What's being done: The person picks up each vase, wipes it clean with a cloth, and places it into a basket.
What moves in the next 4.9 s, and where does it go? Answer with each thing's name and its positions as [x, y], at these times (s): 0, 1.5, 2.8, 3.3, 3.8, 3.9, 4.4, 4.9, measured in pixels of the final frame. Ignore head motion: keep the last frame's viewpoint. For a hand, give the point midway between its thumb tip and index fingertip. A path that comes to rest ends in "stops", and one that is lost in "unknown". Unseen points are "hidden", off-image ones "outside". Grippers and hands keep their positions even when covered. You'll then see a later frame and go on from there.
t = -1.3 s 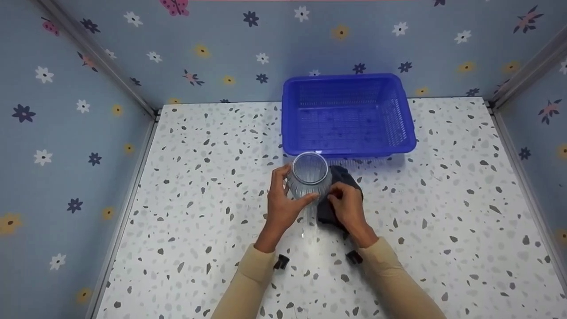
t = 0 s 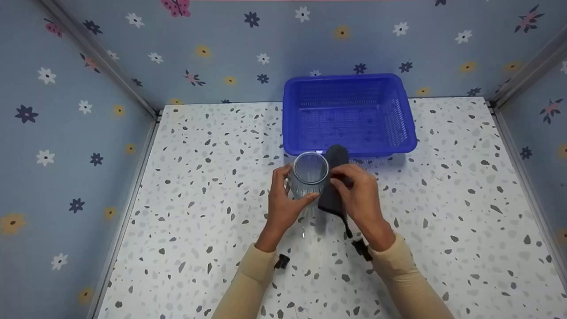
dark grey cloth: [334, 180] [336, 197] [335, 185] [337, 195] [335, 188] [336, 184] stops
right hand: [324, 171] [324, 187] [329, 178] [324, 188] [328, 180] stops

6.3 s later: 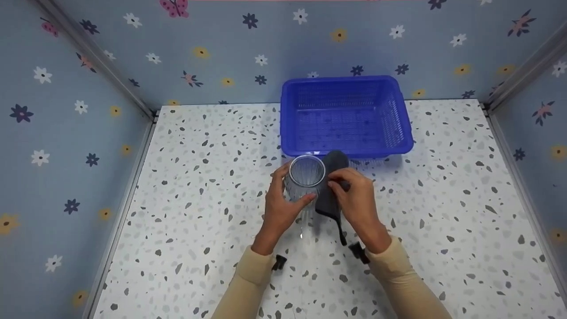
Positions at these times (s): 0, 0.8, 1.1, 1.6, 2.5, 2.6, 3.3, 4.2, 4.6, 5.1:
dark grey cloth: [331, 183] [331, 189] [332, 194] [333, 199] [332, 184] [332, 180] [331, 186] [333, 199] [332, 189] [332, 181]
right hand: [322, 175] [325, 181] [324, 186] [319, 192] [324, 175] [323, 172] [326, 178] [320, 189] [325, 180] [323, 173]

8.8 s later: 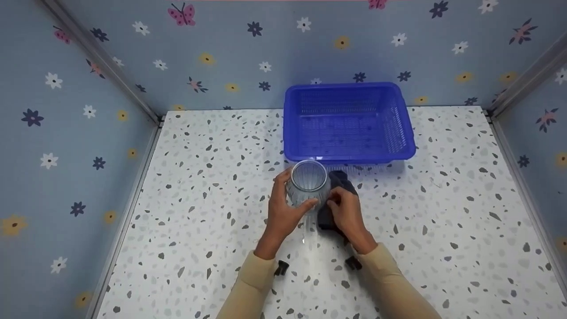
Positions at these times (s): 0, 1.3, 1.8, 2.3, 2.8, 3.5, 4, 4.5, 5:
dark grey cloth: [335, 201] [333, 188] [334, 199] [335, 201] [334, 191] [333, 187] [334, 196] [334, 202] [334, 194]
right hand: [323, 194] [326, 179] [324, 191] [323, 194] [327, 181] [324, 177] [326, 187] [322, 194] [328, 184]

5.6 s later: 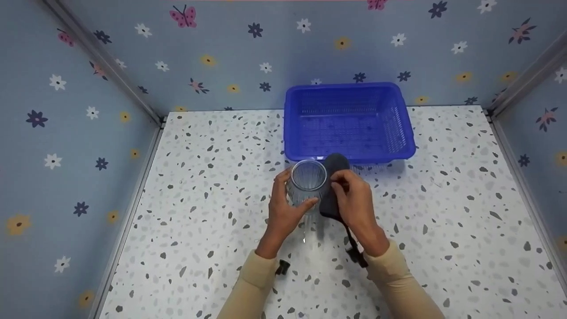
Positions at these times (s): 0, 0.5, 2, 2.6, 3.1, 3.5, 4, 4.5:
dark grey cloth: [333, 186] [333, 190] [334, 191] [334, 191] [334, 195] [336, 205] [335, 198] [334, 189]
right hand: [326, 177] [327, 180] [322, 180] [325, 180] [329, 186] [324, 195] [327, 189] [325, 179]

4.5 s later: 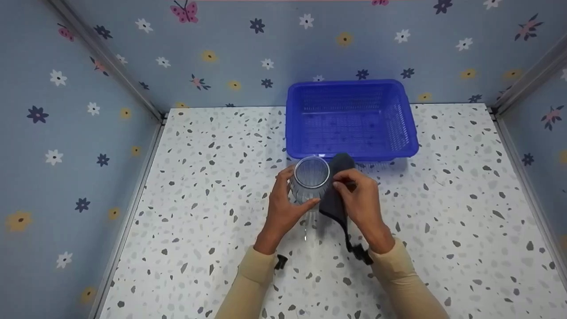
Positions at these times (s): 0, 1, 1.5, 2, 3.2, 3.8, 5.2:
dark grey cloth: [336, 187] [337, 203] [337, 203] [337, 191] [337, 194] [338, 198] [337, 188]
right hand: [327, 177] [326, 192] [325, 192] [330, 179] [329, 184] [327, 186] [331, 179]

